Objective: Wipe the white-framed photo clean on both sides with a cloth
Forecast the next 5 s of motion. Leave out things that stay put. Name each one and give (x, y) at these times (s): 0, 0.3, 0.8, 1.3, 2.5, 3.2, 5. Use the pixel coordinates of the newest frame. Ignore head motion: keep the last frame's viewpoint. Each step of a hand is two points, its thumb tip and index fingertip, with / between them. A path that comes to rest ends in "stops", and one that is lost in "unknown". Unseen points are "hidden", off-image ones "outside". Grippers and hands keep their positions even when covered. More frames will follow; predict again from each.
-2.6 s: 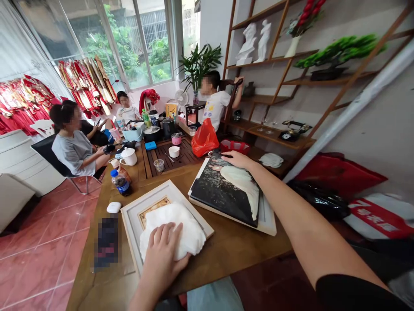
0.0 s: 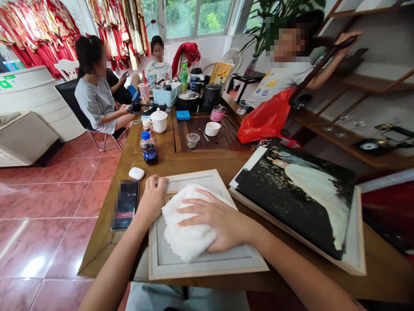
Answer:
white cloth: (191, 223) (192, 207) (193, 216) (195, 223) (198, 219) (203, 210) (187, 192)
right hand: (205, 248)/(179, 226) (200, 232)/(178, 210) (202, 243)/(178, 222) (208, 249)/(183, 231) (209, 241)/(187, 228) (211, 237)/(187, 213) (181, 213)/(165, 195)

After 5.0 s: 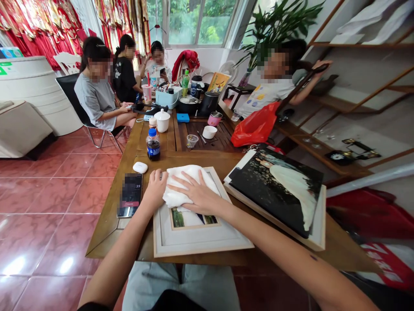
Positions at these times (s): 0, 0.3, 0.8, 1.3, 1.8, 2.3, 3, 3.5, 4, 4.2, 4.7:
white cloth: (188, 185) (197, 185) (209, 193) (217, 231) (193, 238) (203, 236) (221, 233) (197, 234) (214, 212) (205, 191) (205, 193)
right hand: (182, 204)/(168, 187) (192, 200)/(179, 185) (207, 208)/(194, 194) (211, 259)/(195, 231) (189, 276)/(176, 237) (192, 274)/(181, 236) (209, 268)/(198, 233) (189, 273)/(179, 232) (206, 234)/(195, 209) (200, 207)/(189, 189) (202, 212)/(188, 193)

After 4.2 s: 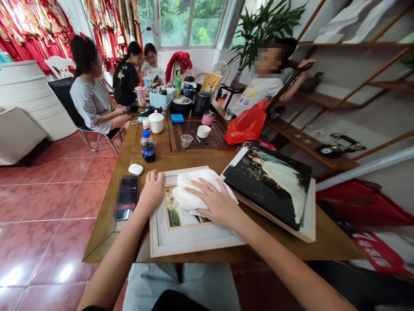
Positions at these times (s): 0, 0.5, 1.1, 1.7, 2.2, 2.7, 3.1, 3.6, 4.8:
white cloth: (201, 190) (201, 192) (196, 233) (208, 228) (179, 228) (210, 213) (180, 214) (187, 214) (204, 210)
right hand: (196, 206)/(184, 188) (198, 210)/(184, 193) (193, 269)/(175, 233) (203, 260)/(188, 230) (171, 264)/(160, 229) (203, 236)/(191, 214) (172, 239)/(163, 214) (184, 239)/(170, 214) (199, 231)/(188, 211)

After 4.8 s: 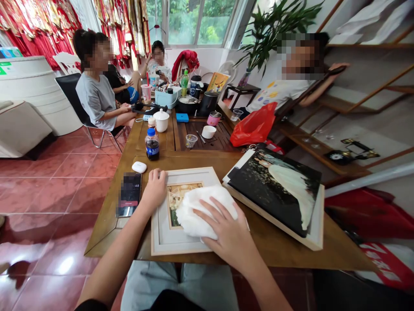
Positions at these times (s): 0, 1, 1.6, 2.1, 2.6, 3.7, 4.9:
white cloth: (207, 211) (192, 203) (184, 184) (201, 181) (211, 179) (214, 205) (205, 225)
right hand: (201, 232)/(191, 211) (193, 222)/(178, 202) (176, 201)/(168, 183) (190, 196)/(182, 180) (199, 193)/(193, 178) (203, 227)/(189, 203) (195, 254)/(180, 226)

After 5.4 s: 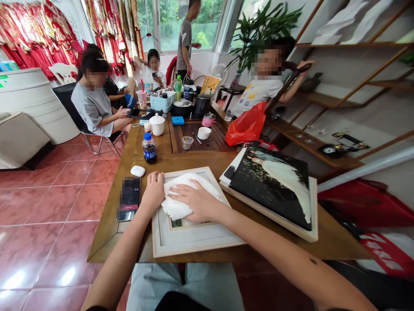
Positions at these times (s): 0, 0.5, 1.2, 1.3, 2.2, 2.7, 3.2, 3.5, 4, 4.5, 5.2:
white cloth: (190, 195) (194, 204) (198, 202) (195, 195) (204, 196) (216, 208) (219, 216) (217, 208) (218, 214) (205, 196) (196, 198)
right hand: (184, 217)/(168, 198) (189, 228)/(172, 208) (190, 226)/(176, 202) (188, 219)/(176, 195) (190, 217)/(183, 192) (198, 229)/(190, 203) (201, 236)/(193, 209) (200, 228)/(192, 202) (200, 235)/(192, 206) (190, 218)/(182, 192) (185, 221)/(174, 194)

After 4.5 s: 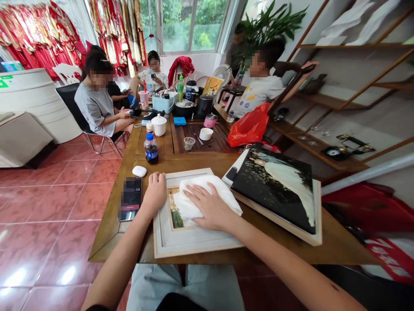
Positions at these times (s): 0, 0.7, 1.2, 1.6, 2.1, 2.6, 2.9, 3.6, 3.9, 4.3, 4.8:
white cloth: (206, 197) (197, 199) (197, 205) (195, 210) (227, 199) (280, 182) (287, 186) stops
white-framed photo: (193, 208) (194, 209) (193, 209) (193, 209) (192, 209) (192, 209) (192, 209) (191, 208) (192, 217) (202, 219) (196, 197)
left hand: (161, 184)/(166, 174) (162, 185)/(165, 174) (162, 185)/(165, 174) (162, 185)/(165, 174) (161, 185)/(165, 174) (148, 209)/(164, 202) (145, 225)/(161, 213) (150, 221)/(160, 214) (143, 229)/(160, 221) (137, 229)/(152, 213) (140, 206)/(145, 195)
right hand: (191, 219)/(183, 193) (186, 222)/(176, 195) (187, 231)/(173, 203) (189, 239)/(172, 211) (225, 216)/(208, 199) (261, 190)/(252, 173) (267, 222)/(248, 206) (239, 213)/(220, 208) (239, 224)/(224, 216) (256, 232)/(245, 213) (253, 202)/(243, 188)

